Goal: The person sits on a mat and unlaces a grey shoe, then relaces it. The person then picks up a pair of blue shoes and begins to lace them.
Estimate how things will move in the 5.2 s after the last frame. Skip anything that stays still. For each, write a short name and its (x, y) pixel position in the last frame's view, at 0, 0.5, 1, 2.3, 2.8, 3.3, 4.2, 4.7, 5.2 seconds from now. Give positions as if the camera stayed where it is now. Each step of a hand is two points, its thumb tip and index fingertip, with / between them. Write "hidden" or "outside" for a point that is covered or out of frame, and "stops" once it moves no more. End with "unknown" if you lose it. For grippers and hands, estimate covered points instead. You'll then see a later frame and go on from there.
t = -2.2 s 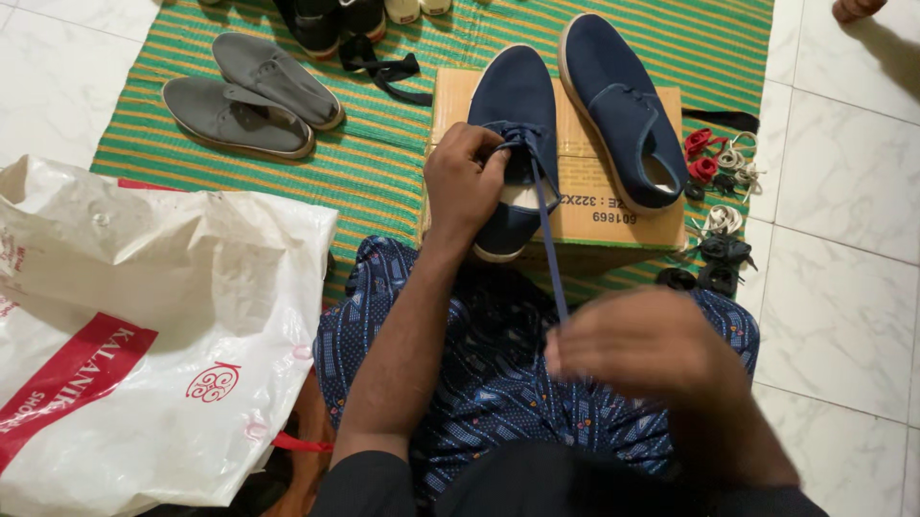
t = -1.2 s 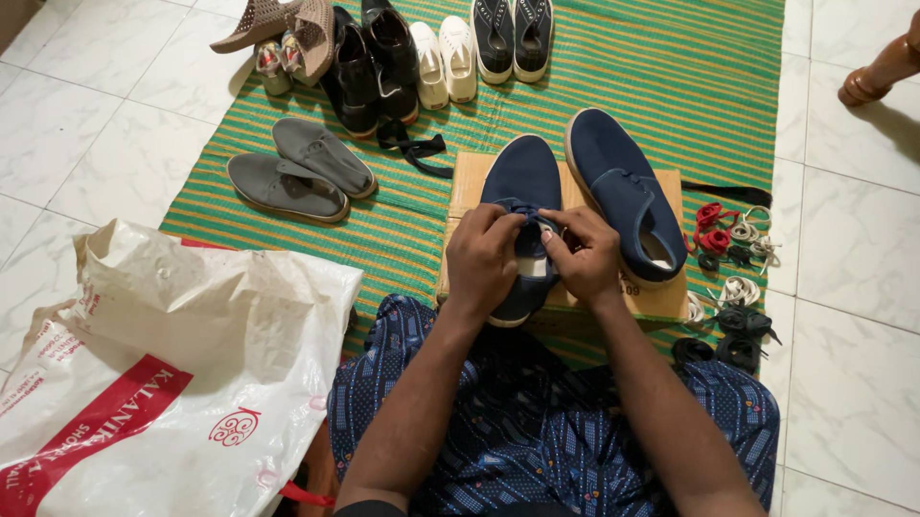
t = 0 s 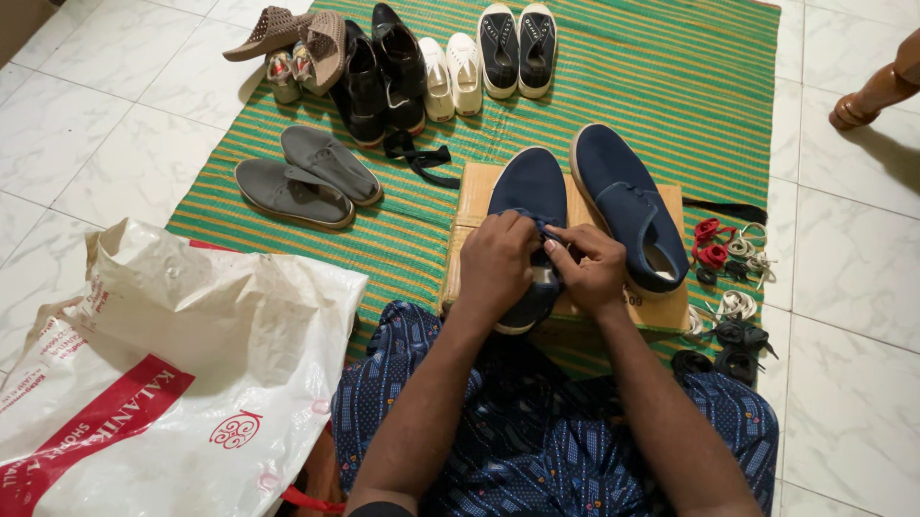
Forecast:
navy blue shoelace: (538, 224) (543, 226) (544, 233) (541, 227) (541, 228) (544, 234) (546, 237) (547, 233) (554, 233)

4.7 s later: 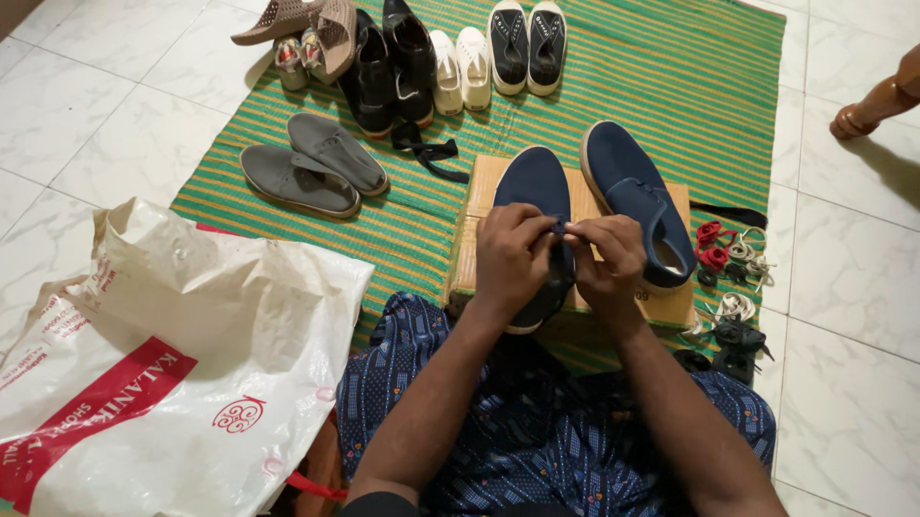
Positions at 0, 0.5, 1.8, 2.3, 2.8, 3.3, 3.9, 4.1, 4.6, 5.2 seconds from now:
navy blue canvas shoe: (535, 234) (539, 237) (544, 242) (555, 237) (558, 240) (547, 242) stops
left hand: (552, 233)/(552, 225) (556, 234)/(555, 225) (554, 233)/(551, 225) (560, 236)/(559, 227) (559, 231)/(557, 227) (543, 224)/(544, 218) (550, 232)/(546, 225) (553, 235)/(548, 227) (539, 221)/(535, 213) (552, 242)/(552, 238)
right hand: (570, 233)/(574, 227) (571, 235)/(567, 214) (579, 221)/(584, 217) (571, 230)/(567, 223) (588, 224)/(591, 211) (549, 234)/(552, 225) (545, 242)/(560, 226) (548, 243)/(559, 227) (545, 245)/(559, 224) (556, 246)/(559, 235)

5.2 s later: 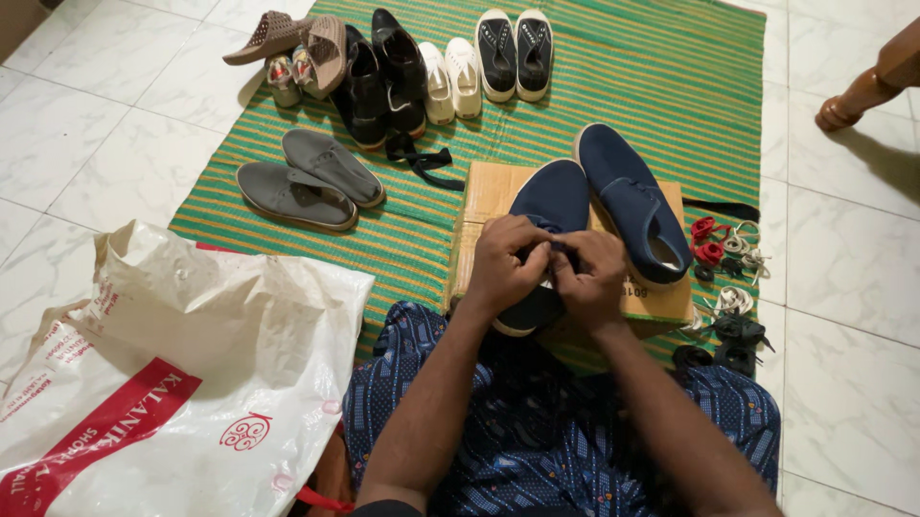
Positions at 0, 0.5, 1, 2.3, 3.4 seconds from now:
navy blue shoelace: (551, 234) (652, 213) (550, 239) (481, 251) (480, 254)
left hand: (551, 245)/(550, 240) (525, 237)/(529, 207) (521, 239)/(530, 237) (566, 253)/(577, 230) (556, 241)/(561, 235)
right hand: (554, 248)/(557, 238) (898, 138)/(847, 151) (635, 112)/(610, 116) (563, 244)/(565, 237) (568, 242)/(575, 237)

